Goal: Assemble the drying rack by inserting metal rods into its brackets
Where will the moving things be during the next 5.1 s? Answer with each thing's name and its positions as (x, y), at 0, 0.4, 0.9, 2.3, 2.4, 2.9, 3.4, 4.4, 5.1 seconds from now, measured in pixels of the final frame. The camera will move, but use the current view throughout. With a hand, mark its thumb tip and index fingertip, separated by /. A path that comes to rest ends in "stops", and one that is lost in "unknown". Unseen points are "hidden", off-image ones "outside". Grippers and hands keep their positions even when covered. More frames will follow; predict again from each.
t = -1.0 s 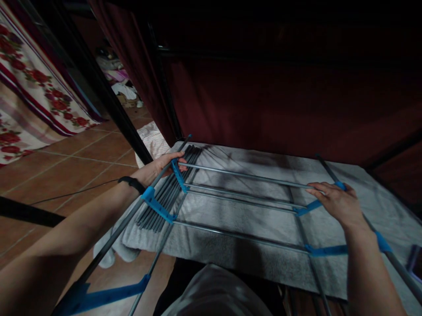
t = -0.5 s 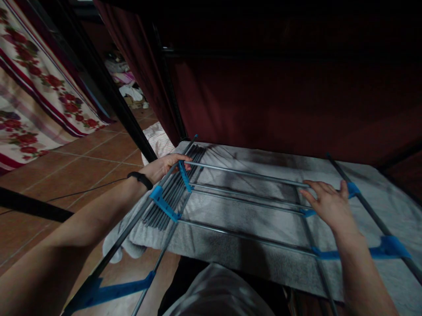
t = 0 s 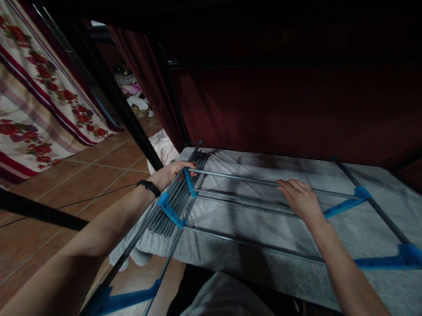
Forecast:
metal drying rack with blue brackets: (252, 217) (252, 217) (253, 216) (253, 216) (252, 215) (252, 215) (256, 215) (260, 210) (250, 208)
right hand: (281, 190)/(277, 182) (281, 190)/(276, 184) (280, 190)/(275, 184) (282, 190)/(276, 183) (281, 190)/(276, 183) (279, 188)/(275, 181) (277, 184)/(273, 179) (341, 183)/(336, 167) (361, 192)/(350, 191)

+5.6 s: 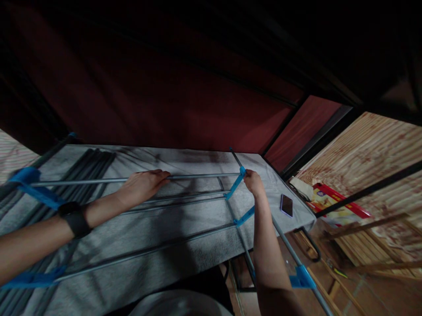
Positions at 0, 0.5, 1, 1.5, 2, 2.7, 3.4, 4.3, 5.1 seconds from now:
metal drying rack with blue brackets: (168, 212) (168, 213) (169, 213) (169, 213) (169, 212) (164, 216) (167, 215) (178, 209) (177, 210)
left hand: (167, 180)/(169, 178) (167, 180)/(169, 178) (166, 180)/(169, 177) (167, 180)/(169, 178) (168, 180)/(167, 180) (155, 183)/(148, 184) (175, 202)/(182, 200) (180, 206)/(180, 206) (180, 207)/(180, 205)
right hand: (246, 176)/(240, 176) (246, 176)/(240, 176) (246, 176)/(239, 177) (245, 176)/(239, 176) (243, 175)/(239, 176) (244, 177)/(241, 176) (240, 176)/(241, 169) (228, 203)/(226, 200) (229, 203)/(226, 201)

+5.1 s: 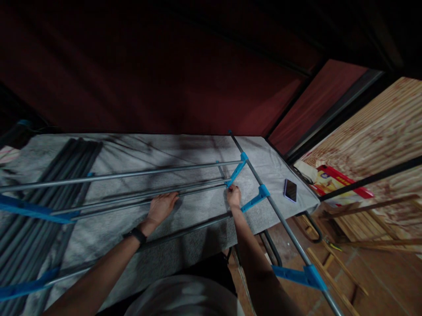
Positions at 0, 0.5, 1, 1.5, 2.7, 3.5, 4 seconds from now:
metal drying rack with blue brackets: (175, 201) (175, 201) (176, 201) (167, 207) (156, 215) stops
left hand: (177, 198)/(178, 196) (177, 198)/(178, 196) (177, 198)/(178, 197) (157, 213)/(163, 207) outside (4, 189)/(0, 177) (7, 191)/(6, 179)
right hand: (230, 191)/(227, 189) (229, 190)/(226, 189) (223, 190)/(228, 186) (227, 186)/(235, 177) (198, 169)/(197, 169) stops

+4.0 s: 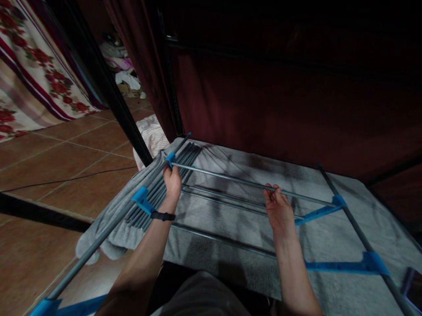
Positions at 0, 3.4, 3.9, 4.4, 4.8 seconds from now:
right hand: (278, 190)/(277, 192) (327, 203)/(334, 202) (326, 204)/(334, 202) (322, 207)/(332, 204) unknown

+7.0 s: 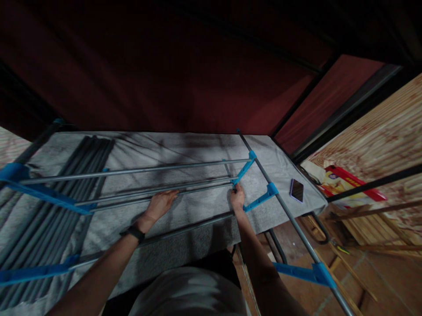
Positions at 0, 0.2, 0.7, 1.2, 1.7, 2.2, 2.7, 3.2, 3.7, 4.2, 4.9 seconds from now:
left hand: (176, 197)/(180, 194) (176, 197)/(180, 193) (176, 197)/(180, 193) (176, 196)/(180, 194) (175, 197)/(179, 192) (176, 200)/(178, 197) (169, 201)/(174, 198) (97, 225)/(95, 222) (89, 219)/(90, 218) (90, 218)/(95, 217) (94, 215)/(92, 216)
right hand: (233, 192)/(235, 183) (233, 191)/(234, 183) (233, 192)/(235, 183) (232, 190)/(233, 183) (230, 186)/(233, 183) (232, 192)/(236, 187) (199, 195)/(199, 195) stops

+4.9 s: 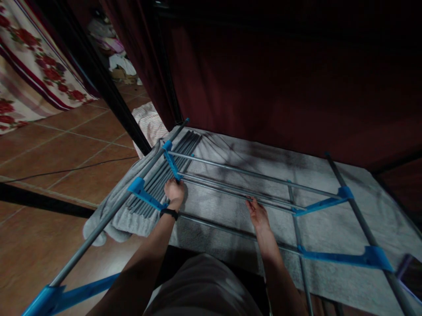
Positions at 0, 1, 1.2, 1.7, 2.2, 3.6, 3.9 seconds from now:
right hand: (254, 202)/(255, 203) (254, 203)/(256, 205) (254, 203)/(256, 206) (254, 202)/(255, 205) (253, 199)/(254, 204) (295, 218)/(297, 212) (295, 219)/(295, 211)

